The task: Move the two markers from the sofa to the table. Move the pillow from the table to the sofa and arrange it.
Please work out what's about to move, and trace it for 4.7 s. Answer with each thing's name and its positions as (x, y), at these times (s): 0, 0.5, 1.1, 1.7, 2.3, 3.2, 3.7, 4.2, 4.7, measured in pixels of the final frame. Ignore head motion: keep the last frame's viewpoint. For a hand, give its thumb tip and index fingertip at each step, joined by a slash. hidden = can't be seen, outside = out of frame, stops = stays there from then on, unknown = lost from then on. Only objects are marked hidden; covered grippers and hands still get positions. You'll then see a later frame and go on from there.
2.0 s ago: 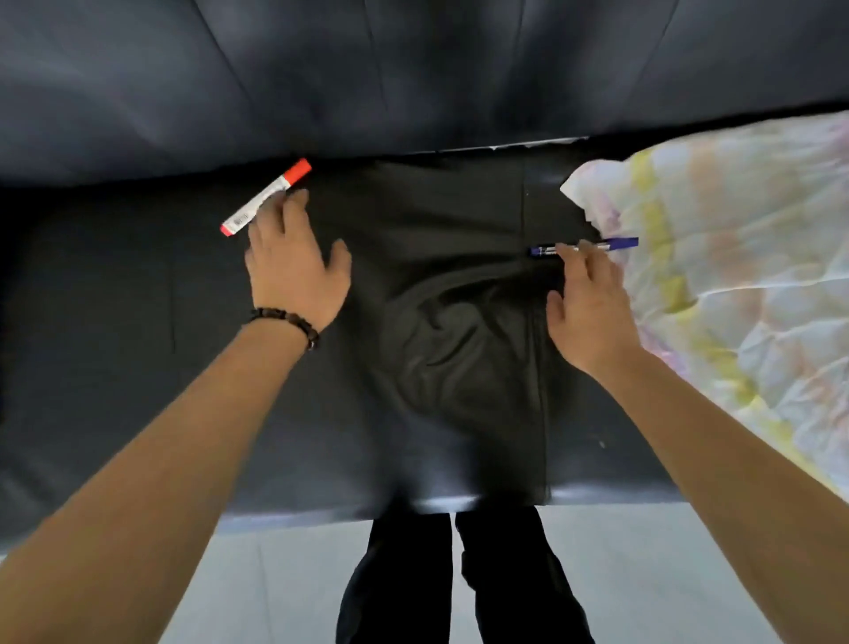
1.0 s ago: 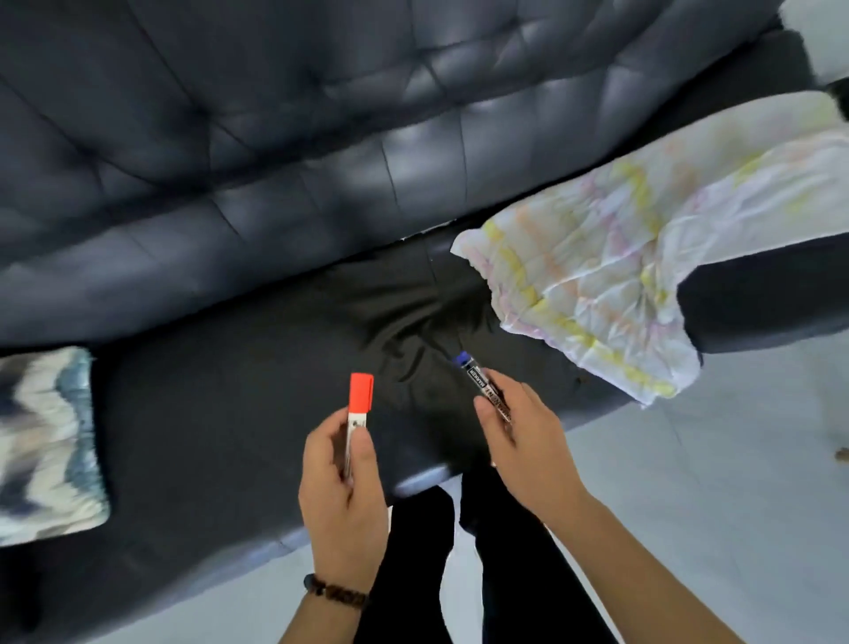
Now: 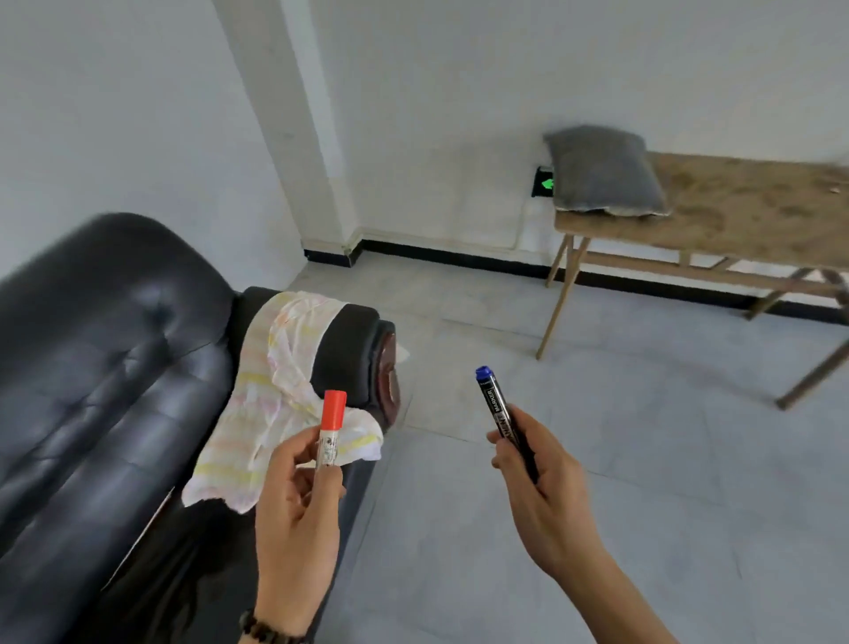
white marker with red cap: (328, 445) (661, 302) outside outside outside outside stops
black marker with blue cap: (505, 424) (815, 356) outside outside outside outside stops
left hand: (336, 457)/(338, 435) (654, 316)/(661, 299) outside outside outside outside/(847, 181) outside outside outside
right hand: (498, 444)/(490, 410) (792, 371)/(811, 344) outside outside outside outside outside outside outside

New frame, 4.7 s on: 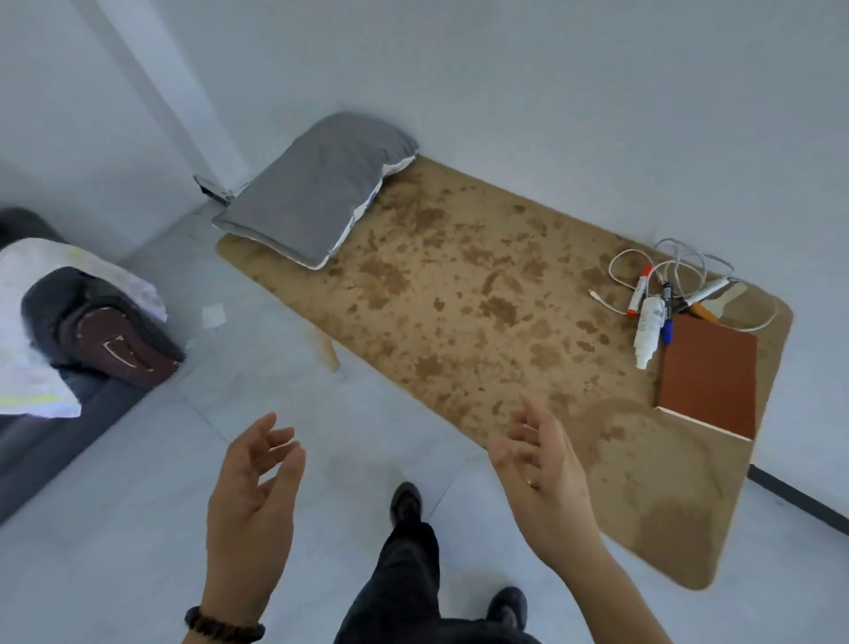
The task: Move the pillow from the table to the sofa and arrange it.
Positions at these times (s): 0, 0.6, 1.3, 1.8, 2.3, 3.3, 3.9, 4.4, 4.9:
zigzag pillow with gray back: (318, 189) (318, 189) (318, 189) (315, 194) (300, 182) outside outside outside outside
left hand: (298, 451)/(281, 416) (136, 309)/(121, 285) (220, 148)/(215, 136) (277, 162)/(274, 176) (267, 131)/(269, 148) outside outside outside outside
right hand: (495, 444)/(517, 397) (263, 276)/(288, 240) (303, 153)/(326, 143) (306, 145)/(324, 131) (310, 143)/(323, 145) outside outside outside outside

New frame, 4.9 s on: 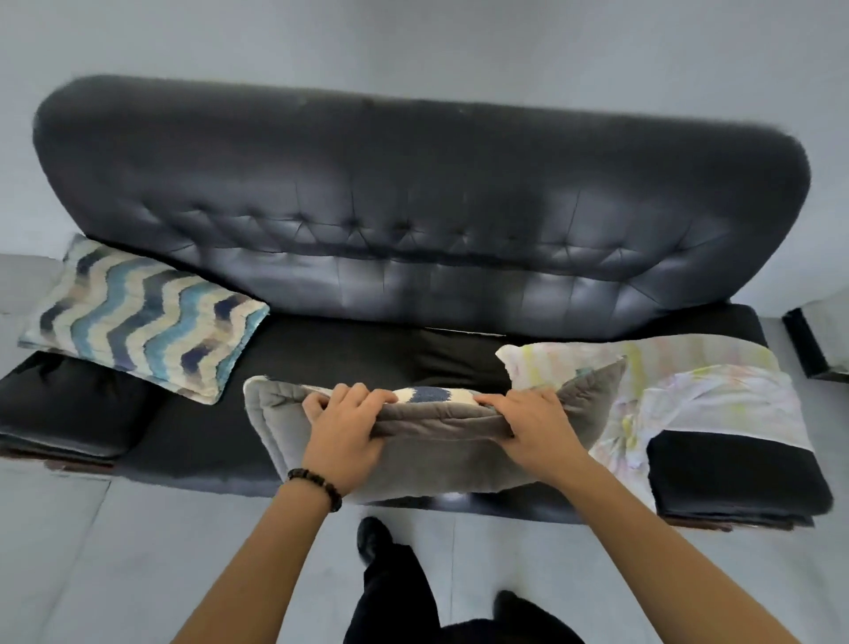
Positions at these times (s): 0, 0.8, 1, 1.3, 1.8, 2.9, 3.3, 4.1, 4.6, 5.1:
zigzag pillow with gray back: (431, 436) (444, 408) (443, 403) (444, 416) (454, 328) (476, 337) stops
zigzag pillow with gray back: (143, 319) (143, 319) (143, 319) (143, 319) (143, 319) (143, 319) (143, 319) (143, 319) (143, 319) (150, 341)
left hand: (371, 436)/(391, 409) (423, 446)/(418, 413) (420, 393)/(408, 384) (412, 374)/(404, 362) (414, 313)/(411, 311) (430, 362)/(423, 349) (332, 366)/(323, 351) outside (101, 283)/(93, 263) (138, 301)/(144, 293)
right hand: (492, 428)/(475, 398) (478, 454)/(474, 425) (482, 411)/(485, 402) (487, 390)/(499, 381) (513, 328)/(516, 330) (495, 368)/(503, 357) (463, 348)/(464, 335) (134, 316)/(149, 304) (164, 297)/(187, 277) (187, 334)/(203, 327)

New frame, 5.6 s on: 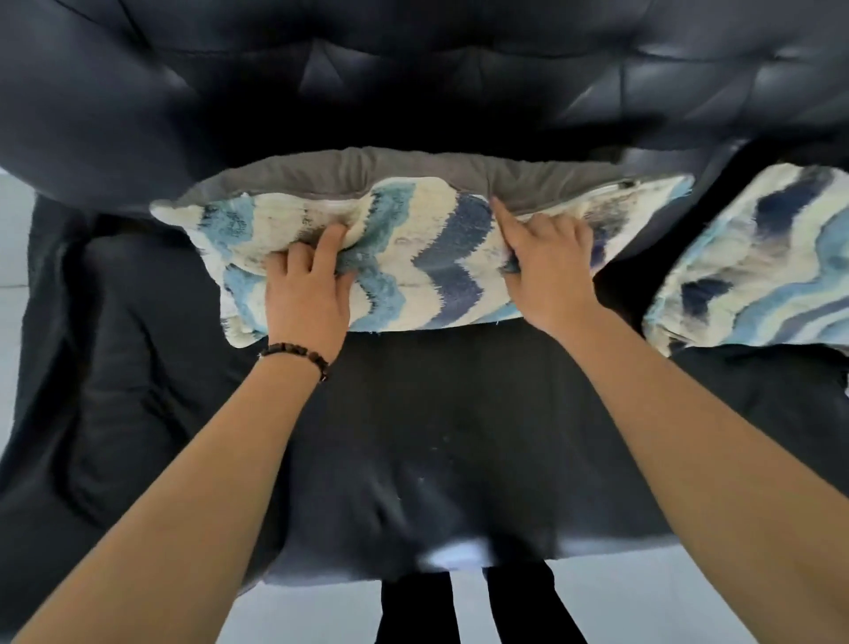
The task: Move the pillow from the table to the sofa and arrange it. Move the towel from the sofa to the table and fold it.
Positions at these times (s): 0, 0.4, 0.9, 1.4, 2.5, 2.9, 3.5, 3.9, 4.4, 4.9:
zigzag pillow with gray back: (418, 250) (444, 251) (428, 246) (428, 246) (428, 246) (428, 246) (428, 246) hidden hidden hidden
left hand: (342, 268)/(330, 227) (378, 265)/(375, 224) (372, 399)/(375, 378) unknown
right hand: (508, 267)/(502, 197) (557, 259)/(551, 191) (547, 370)/(554, 335) unknown

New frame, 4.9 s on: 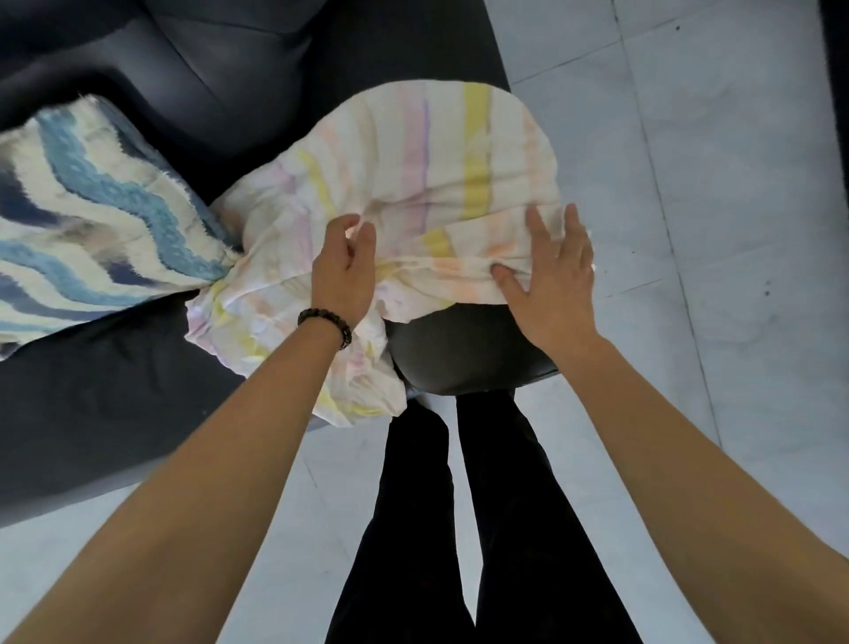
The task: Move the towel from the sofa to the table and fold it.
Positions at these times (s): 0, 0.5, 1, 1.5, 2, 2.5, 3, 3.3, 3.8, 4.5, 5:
white towel with pastel stripes: (385, 232) (423, 270) (456, 349) hidden hidden hidden hidden outside outside outside outside
left hand: (368, 226)/(359, 218) (454, 265)/(441, 245) (552, 424)/(418, 466) unknown
right hand: (495, 263)/(535, 209) (541, 314)/(573, 294) (565, 441)/(678, 366) unknown

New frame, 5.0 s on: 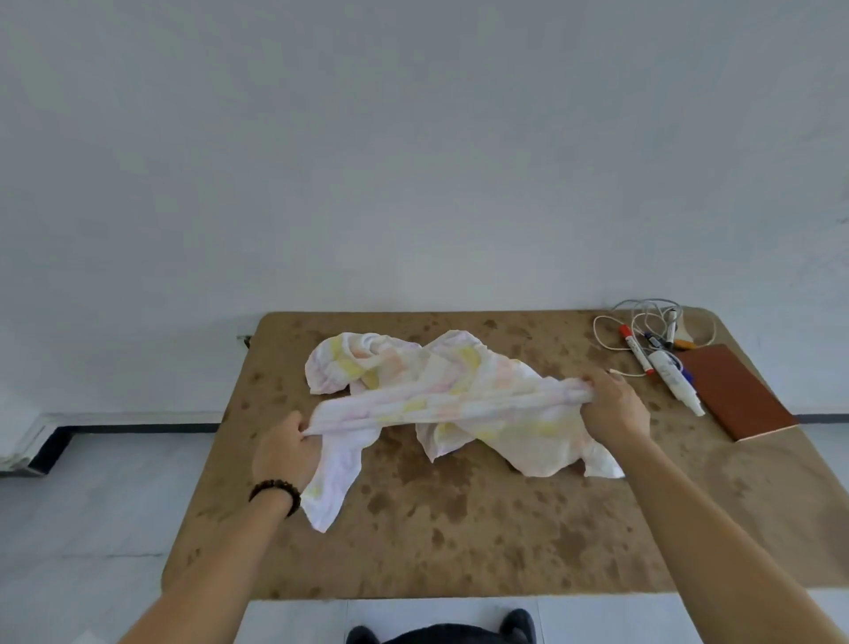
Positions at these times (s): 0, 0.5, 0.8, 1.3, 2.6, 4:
white towel with pastel stripes: (451, 398) (473, 371) (469, 147) (443, 264) (425, 417) (360, 413)
left hand: (306, 434)/(302, 446) (331, 345)/(328, 329) outside (248, 270)/(253, 254) (244, 511)/(245, 512) (257, 362)/(259, 352)
right hand: (600, 401)/(586, 382) (625, 324)/(626, 323) outside (658, 267)/(656, 255) (369, 583)/(363, 569) (243, 435)/(281, 415)

